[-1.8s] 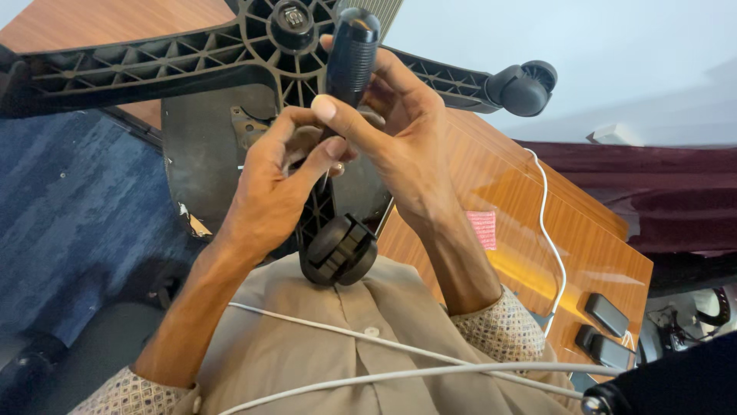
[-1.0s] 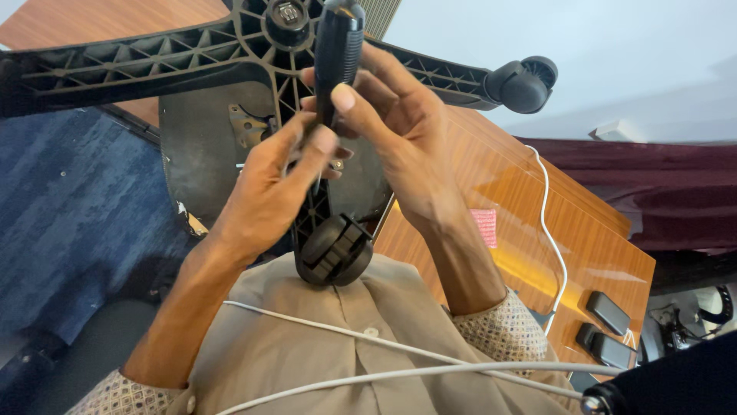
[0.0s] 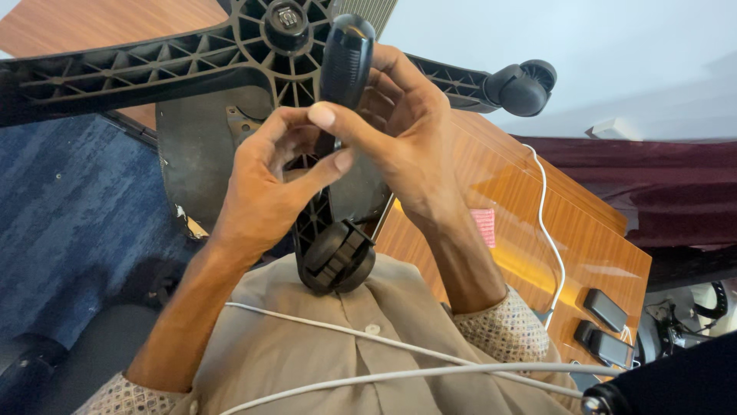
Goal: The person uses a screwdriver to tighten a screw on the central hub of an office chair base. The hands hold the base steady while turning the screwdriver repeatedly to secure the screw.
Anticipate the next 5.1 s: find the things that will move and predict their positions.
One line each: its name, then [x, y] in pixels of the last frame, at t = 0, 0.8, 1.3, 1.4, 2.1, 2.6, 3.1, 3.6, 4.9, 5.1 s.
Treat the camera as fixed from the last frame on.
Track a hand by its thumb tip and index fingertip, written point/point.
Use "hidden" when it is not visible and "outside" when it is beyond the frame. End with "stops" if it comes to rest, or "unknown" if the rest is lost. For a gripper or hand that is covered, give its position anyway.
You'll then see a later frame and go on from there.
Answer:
left hand: [340, 152]/[333, 127] [324, 140]/[350, 135] [328, 143]/[345, 132] [345, 159]/[332, 119] [325, 148]/[348, 141] [321, 135]/[351, 134] [316, 136]/[348, 133] [332, 136]/[349, 129] [331, 142]/[354, 140] [344, 147]/[349, 130]
right hand: [322, 107]/[331, 57] [357, 96]/[345, 49] [349, 102]/[339, 50] [333, 105]/[338, 61] [360, 98]/[346, 56] [355, 106]/[350, 58] [357, 101]/[344, 68] [351, 97]/[340, 51] [356, 104]/[350, 59] [340, 114]/[345, 54]

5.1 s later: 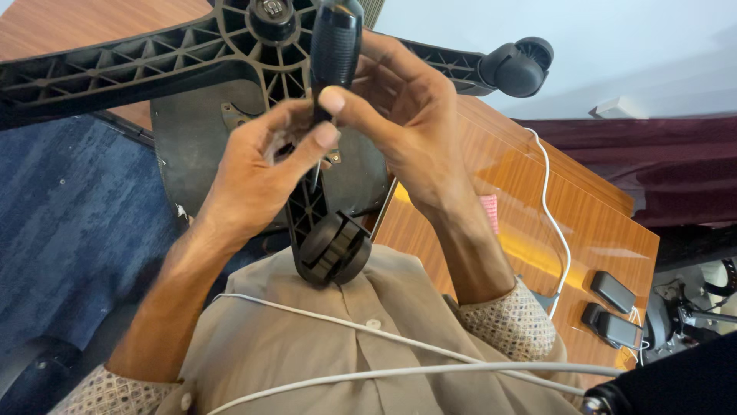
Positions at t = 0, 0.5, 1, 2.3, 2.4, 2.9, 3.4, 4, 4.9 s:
black-handled screwdriver: [330, 78] [340, 75] [337, 79] [331, 71] [335, 74] [328, 81] [336, 81] [346, 86] [340, 80]
left hand: [331, 134]/[337, 116] [335, 142]/[323, 106] [333, 141]/[320, 109] [317, 123]/[336, 116] [333, 147]/[316, 107] [331, 144]/[317, 111] [334, 143]/[317, 103] [334, 140]/[334, 122] [332, 137]/[325, 113]
right hand: [322, 98]/[324, 34] [324, 83]/[332, 36] [318, 103]/[328, 50] [323, 85]/[319, 22] [309, 85]/[318, 24] [304, 104]/[318, 53] [316, 105]/[327, 48] [320, 91]/[323, 46] [323, 103]/[337, 49]

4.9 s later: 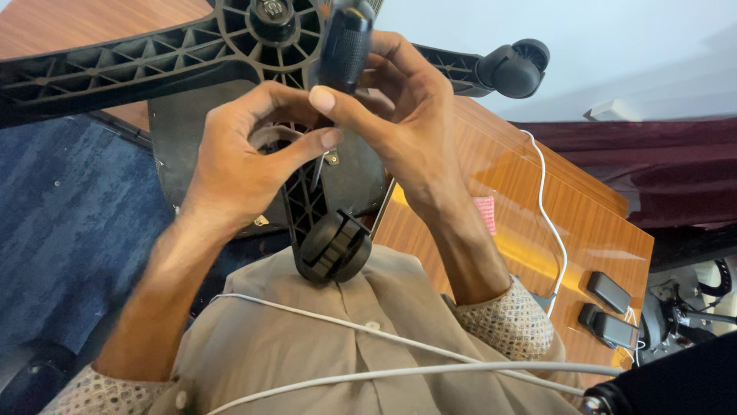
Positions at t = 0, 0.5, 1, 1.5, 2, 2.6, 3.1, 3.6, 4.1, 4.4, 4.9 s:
left hand: [331, 135]/[323, 112] [330, 138]/[321, 122] [336, 138]/[334, 118] [327, 133]/[335, 118] [339, 136]/[343, 118] [316, 119]/[337, 121] [321, 126]/[339, 116] [331, 128]/[337, 103] [337, 138]/[334, 107] [325, 127]/[342, 107] [318, 127]/[339, 112]
right hand: [322, 101]/[335, 48] [316, 92]/[323, 35] [314, 94]/[326, 42] [336, 78]/[329, 34] [344, 76]/[334, 33] [349, 72]/[335, 35] [349, 74]/[331, 45] [339, 79]/[328, 44] [325, 74]/[323, 32] [359, 78]/[342, 35] [346, 78]/[336, 34]

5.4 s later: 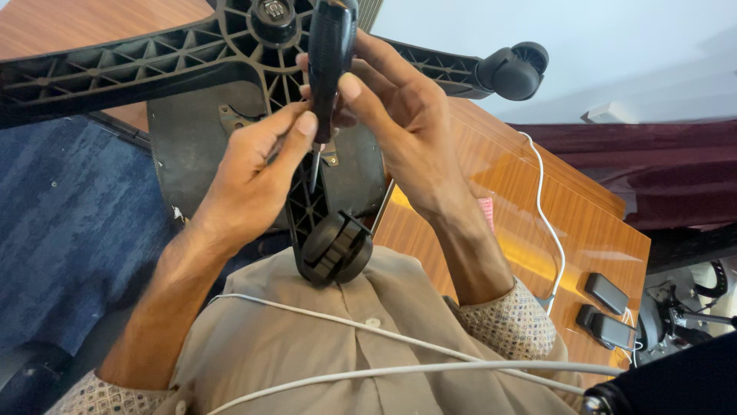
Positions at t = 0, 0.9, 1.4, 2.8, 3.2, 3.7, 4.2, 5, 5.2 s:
black-handled screwdriver: [327, 76] [334, 76] [339, 72] [334, 78] [340, 85] [341, 84] [335, 80] [349, 84] [344, 79]
left hand: [317, 122]/[338, 105] [319, 126]/[338, 122] [326, 123]/[344, 128] [317, 131]/[332, 121] [324, 134]/[336, 117] [323, 137]/[333, 122] [316, 136]/[334, 126] [332, 141]/[340, 119] [341, 148]/[336, 106]
right hand: [343, 86]/[338, 33] [355, 77]/[342, 37] [357, 77]/[342, 35] [345, 87]/[338, 37] [342, 88]/[332, 45] [330, 94]/[328, 43] [335, 104]/[333, 45] [332, 104]/[331, 37] [334, 99]/[337, 44]

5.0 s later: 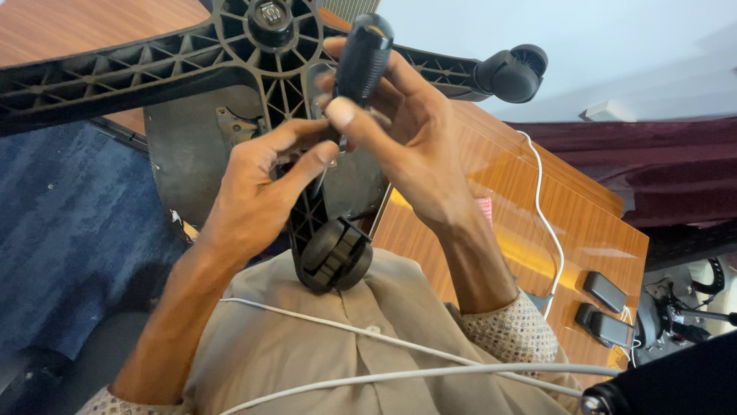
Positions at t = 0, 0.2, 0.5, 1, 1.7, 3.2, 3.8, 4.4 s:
black-handled screwdriver: [351, 93] [346, 88] [349, 90] [342, 89] [351, 99] [344, 81] [350, 64] [321, 75]
left hand: [334, 149]/[341, 126] [343, 156]/[337, 114] [331, 144]/[343, 128] [325, 141]/[340, 146] [342, 154]/[328, 131] [331, 138]/[336, 121] [350, 118]/[351, 86] [319, 127]/[343, 114]
right hand: [335, 114]/[333, 48] [338, 110]/[340, 55] [357, 101]/[355, 50] [343, 112]/[339, 49] [323, 114]/[337, 58] [349, 93]/[339, 36] [361, 67]/[370, 9] [333, 90]/[330, 28]

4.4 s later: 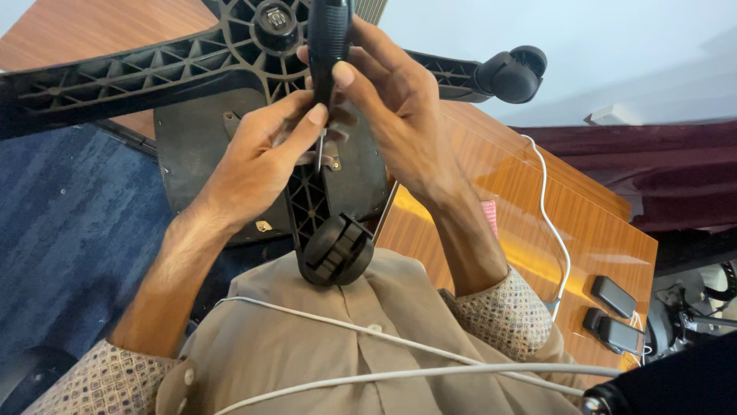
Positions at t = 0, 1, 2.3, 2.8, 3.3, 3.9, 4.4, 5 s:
black-handled screwdriver: [326, 62] [328, 63] [323, 80] [332, 78] [305, 107] [307, 104] [305, 103] [292, 107]
black office chair base with casters: [276, 28] [276, 28] [290, 29] [301, 41] [299, 49] [295, 53] stops
left hand: [324, 115]/[348, 103] [321, 108]/[342, 103] [291, 137]/[288, 110] [329, 181]/[312, 99] [295, 191]/[229, 89] [289, 214]/[264, 112] [308, 189]/[247, 95] [318, 175]/[314, 145]
right hand: [338, 75]/[334, 15] [335, 65]/[327, 24] [306, 109]/[310, 29] [325, 87]/[314, 26] [292, 135]/[294, 65] [283, 130]/[281, 84] [281, 134]/[288, 70] [290, 141]/[292, 72]

